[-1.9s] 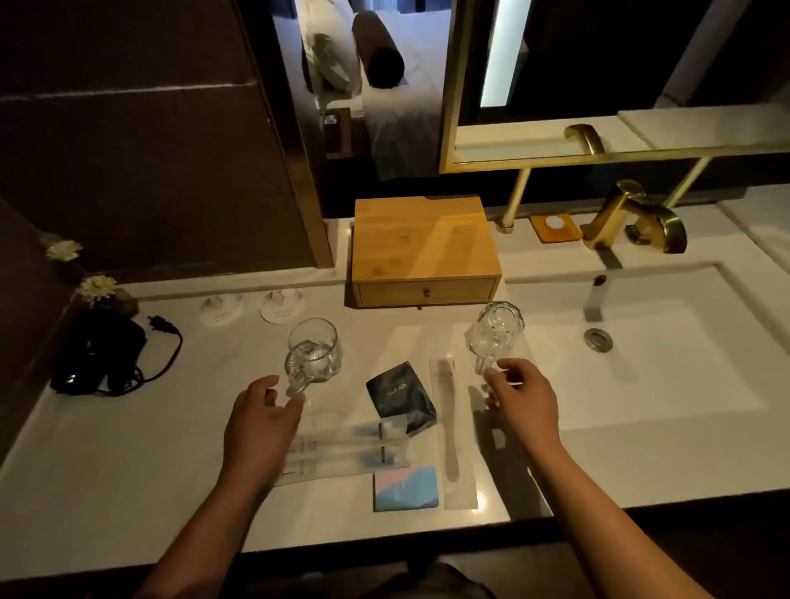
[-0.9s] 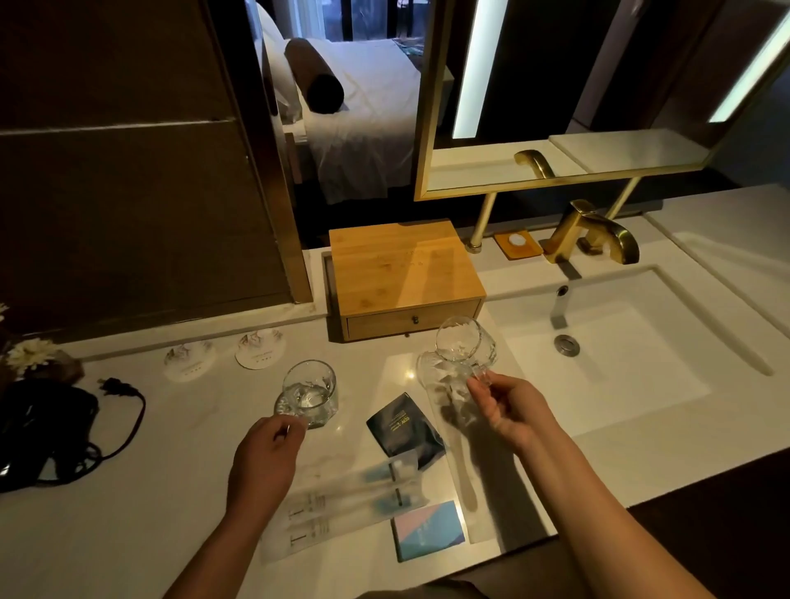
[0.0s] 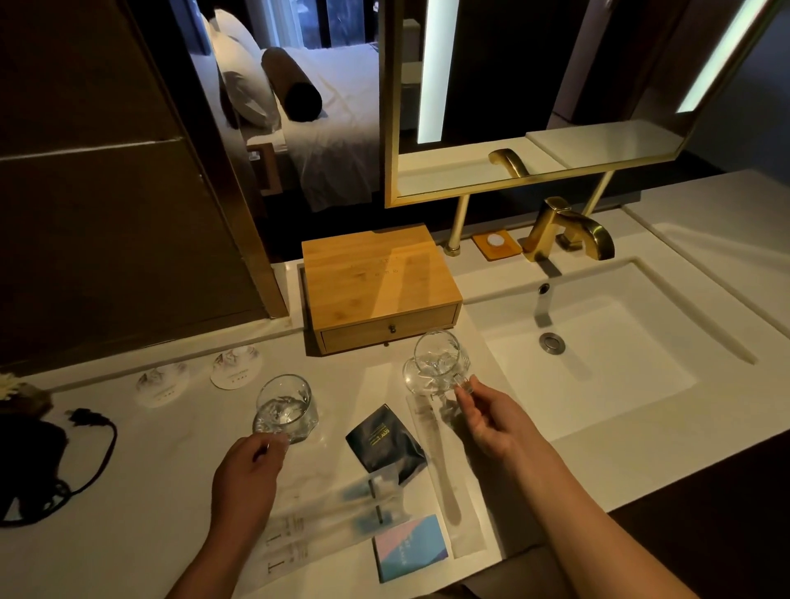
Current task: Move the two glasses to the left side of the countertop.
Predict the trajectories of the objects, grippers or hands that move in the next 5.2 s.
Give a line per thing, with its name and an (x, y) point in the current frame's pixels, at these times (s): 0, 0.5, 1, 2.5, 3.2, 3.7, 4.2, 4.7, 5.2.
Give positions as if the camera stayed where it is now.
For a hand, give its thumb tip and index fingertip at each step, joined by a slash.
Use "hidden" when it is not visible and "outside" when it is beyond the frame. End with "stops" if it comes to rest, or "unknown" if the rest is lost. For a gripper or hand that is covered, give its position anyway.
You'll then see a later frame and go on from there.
clear glass mug: (285, 409) (285, 409) (283, 408) (84, 412) (110, 368) (108, 371) (106, 371) (101, 371) (110, 373)
clear glass mug: (441, 362) (469, 356) (469, 356) (236, 363) (228, 345) (214, 347) stops
left hand: (284, 438)/(288, 450) (284, 440)/(291, 446) (280, 440)/(287, 446) (98, 443)/(95, 438) (132, 394)/(126, 390) (131, 394)/(128, 398) (122, 398)/(123, 399) (121, 398)/(113, 401) (130, 400)/(125, 399)
right hand: (464, 380)/(458, 382) (469, 387)/(462, 386) (466, 375)/(474, 383) (258, 376)/(266, 375) (245, 362)/(252, 367) (231, 365)/(236, 374) (226, 374)/(232, 383) (216, 379)/(223, 389) (218, 379)/(224, 389)

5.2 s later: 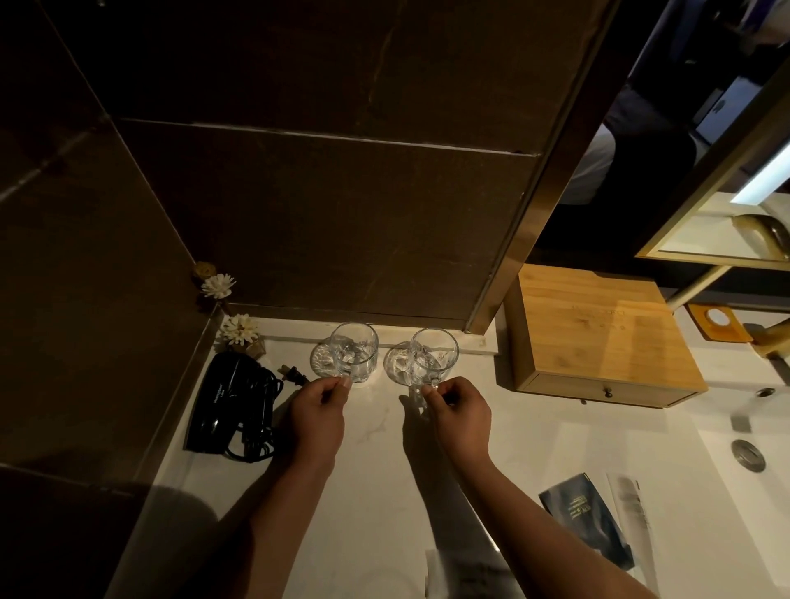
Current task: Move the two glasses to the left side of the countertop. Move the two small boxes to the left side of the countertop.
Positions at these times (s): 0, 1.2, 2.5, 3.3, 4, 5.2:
black square packet: (586, 519) (586, 519) (643, 549) (627, 518) (453, 492) (459, 443)
small blue and pink box: hidden hidden outside outside (534, 502) (382, 455)
left hand: (349, 380)/(348, 378) (346, 401)/(340, 388) (595, 513)/(561, 458) (578, 496)/(555, 474) (419, 459)/(407, 456) (380, 447)/(368, 419)
right hand: (427, 385)/(431, 398) (446, 397)/(446, 402) outside outside (538, 531)/(534, 483) (496, 453)/(489, 454)

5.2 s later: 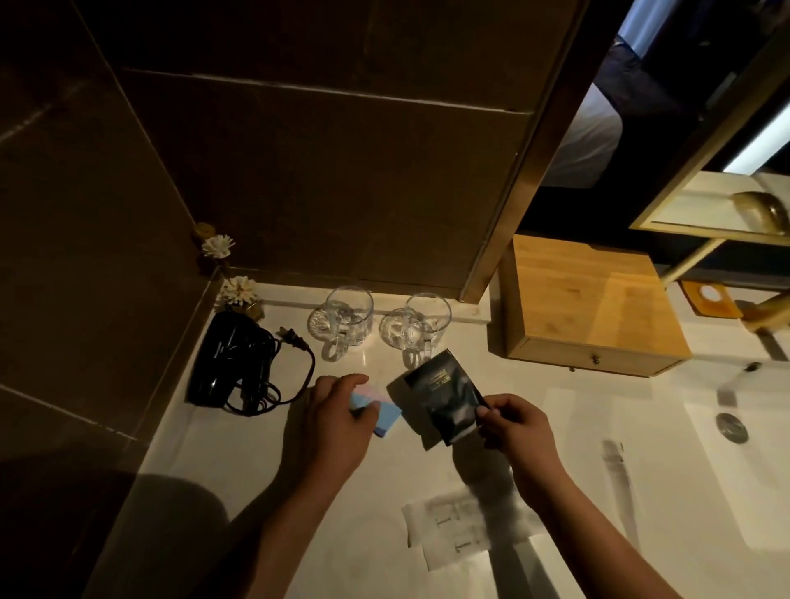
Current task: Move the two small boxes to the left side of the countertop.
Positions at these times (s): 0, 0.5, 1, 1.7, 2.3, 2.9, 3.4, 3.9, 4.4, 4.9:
black square packet: (446, 395) (446, 417) (431, 411) (426, 410) (415, 397) (415, 393) (412, 391) (411, 386) stops
small blue and pink box: (374, 410) (367, 411) (363, 411) (347, 396) (345, 390) (354, 406) (346, 385) stops
left hand: (372, 402)/(362, 377) (379, 436)/(379, 406) (372, 436)/(372, 405) (348, 439)/(356, 412) (365, 425)/(345, 402) (373, 425)/(335, 387) (351, 430)/(347, 401) (346, 410)/(343, 386) (342, 414)/(341, 388) (336, 423)/(339, 403)
right hand: (483, 410)/(476, 410) (489, 421)/(479, 420) (455, 426)/(450, 382) (423, 435)/(437, 402) (405, 430)/(424, 394) (417, 422)/(422, 392) (411, 419)/(421, 391) (410, 412)/(421, 386) (412, 411)/(422, 382) (412, 410)/(422, 380)

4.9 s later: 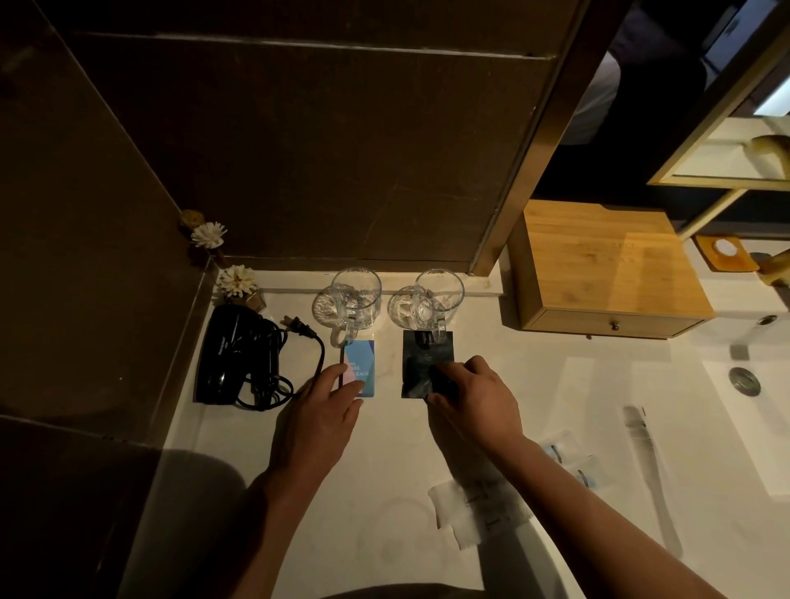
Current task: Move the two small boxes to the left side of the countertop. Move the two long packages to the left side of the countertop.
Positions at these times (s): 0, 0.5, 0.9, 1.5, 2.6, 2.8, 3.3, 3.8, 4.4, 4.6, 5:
long wrapped toothbrush package: (501, 477) (501, 477) (501, 477) (509, 478) (426, 497) (395, 494) (361, 503) (349, 505) stops
long wrapped toothbrush package: (522, 506) (522, 506) (522, 506) (544, 489) (443, 508) (414, 522) (414, 515) (409, 519) (407, 513) stops
left hand: (353, 410)/(353, 389) (355, 410)/(352, 385) (357, 422)/(351, 396) (501, 510)/(494, 484) (401, 519)/(415, 520) (370, 516)/(382, 521) (372, 546)/(352, 499) (363, 528)/(346, 498) (374, 504)/(358, 447) (371, 509)/(359, 447) (352, 510)/(351, 452)
right hand: (430, 392)/(437, 360) (435, 392)/(438, 361) (466, 401)/(469, 377) (593, 481)/(594, 441) (454, 482)/(453, 486) (446, 485)/(452, 501) (448, 474)/(458, 446) (425, 475)/(424, 443) (419, 467)/(413, 432) (414, 465)/(426, 428) (397, 458)/(426, 426)

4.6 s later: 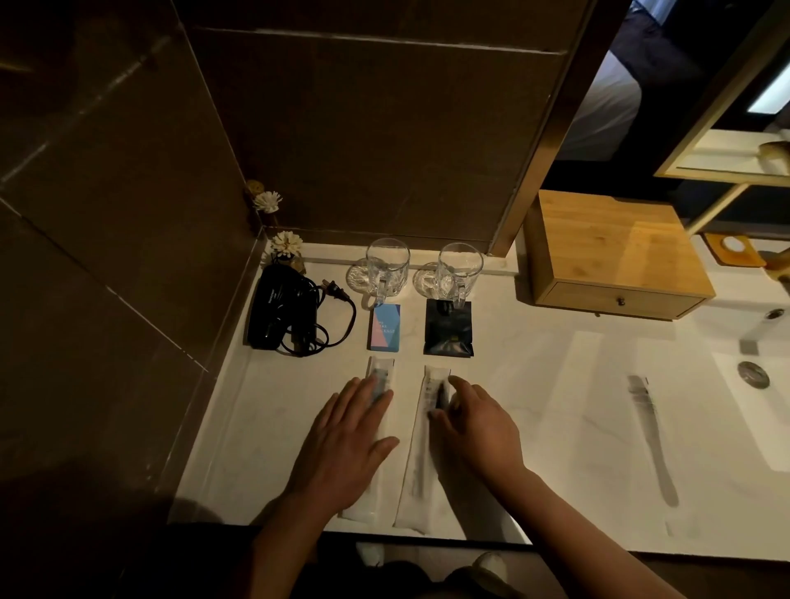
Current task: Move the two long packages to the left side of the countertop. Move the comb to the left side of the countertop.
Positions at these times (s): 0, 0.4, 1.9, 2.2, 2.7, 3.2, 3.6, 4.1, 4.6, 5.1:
comb in clear wrapper: (654, 441) (654, 441) (654, 441) (654, 441) (654, 441) (654, 441) (653, 443) (653, 442) (656, 437) (511, 430)
left hand: (394, 436)/(385, 389) (378, 437)/(377, 395) (380, 444)/(386, 401) (380, 443)/(386, 400) (375, 436)/(379, 396) (341, 409)/(340, 387) (351, 404)/(348, 386) (350, 405)/(346, 387) (346, 412)/(346, 384) (348, 413)/(347, 383)
right hand: (433, 405)/(445, 377) (418, 401)/(444, 376) (424, 415)/(421, 385) (426, 414)/(421, 384) (419, 403)/(430, 379) (571, 410)/(581, 395) (642, 429)/(663, 428) (654, 438)/(655, 449) (649, 428)/(656, 437) (507, 417)/(516, 425)

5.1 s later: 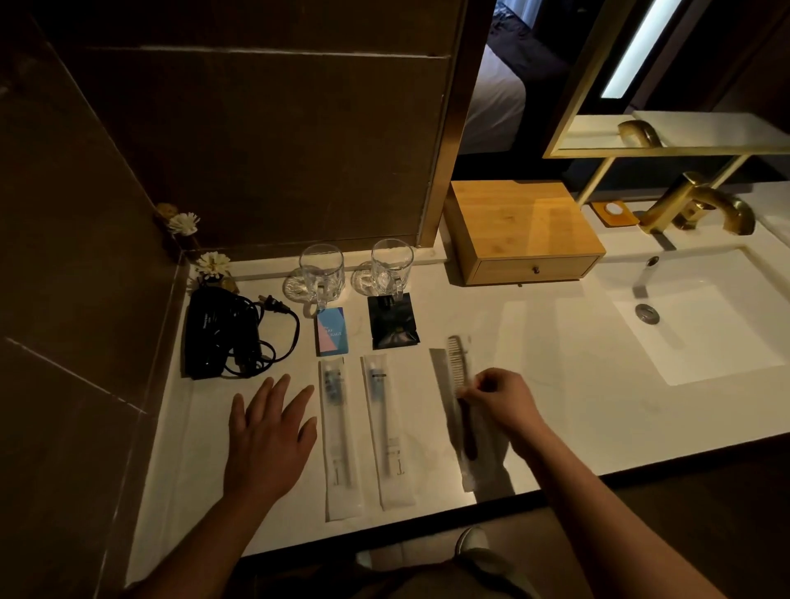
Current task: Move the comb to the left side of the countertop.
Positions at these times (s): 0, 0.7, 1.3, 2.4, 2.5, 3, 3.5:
comb in clear wrapper: (464, 401) (436, 409) (429, 413) stops
left hand: (309, 422)/(303, 394) (307, 423)/(302, 393) (308, 422)/(303, 393) (307, 422)/(302, 393) (307, 422)/(302, 393) (307, 422)/(301, 394) (307, 481)/(299, 456)
right hand: (458, 391)/(468, 396) (444, 393)/(447, 393) (428, 405)/(440, 396) (419, 408)/(426, 400) (418, 408)/(426, 398) (434, 406)/(440, 394) (467, 430)/(461, 416)

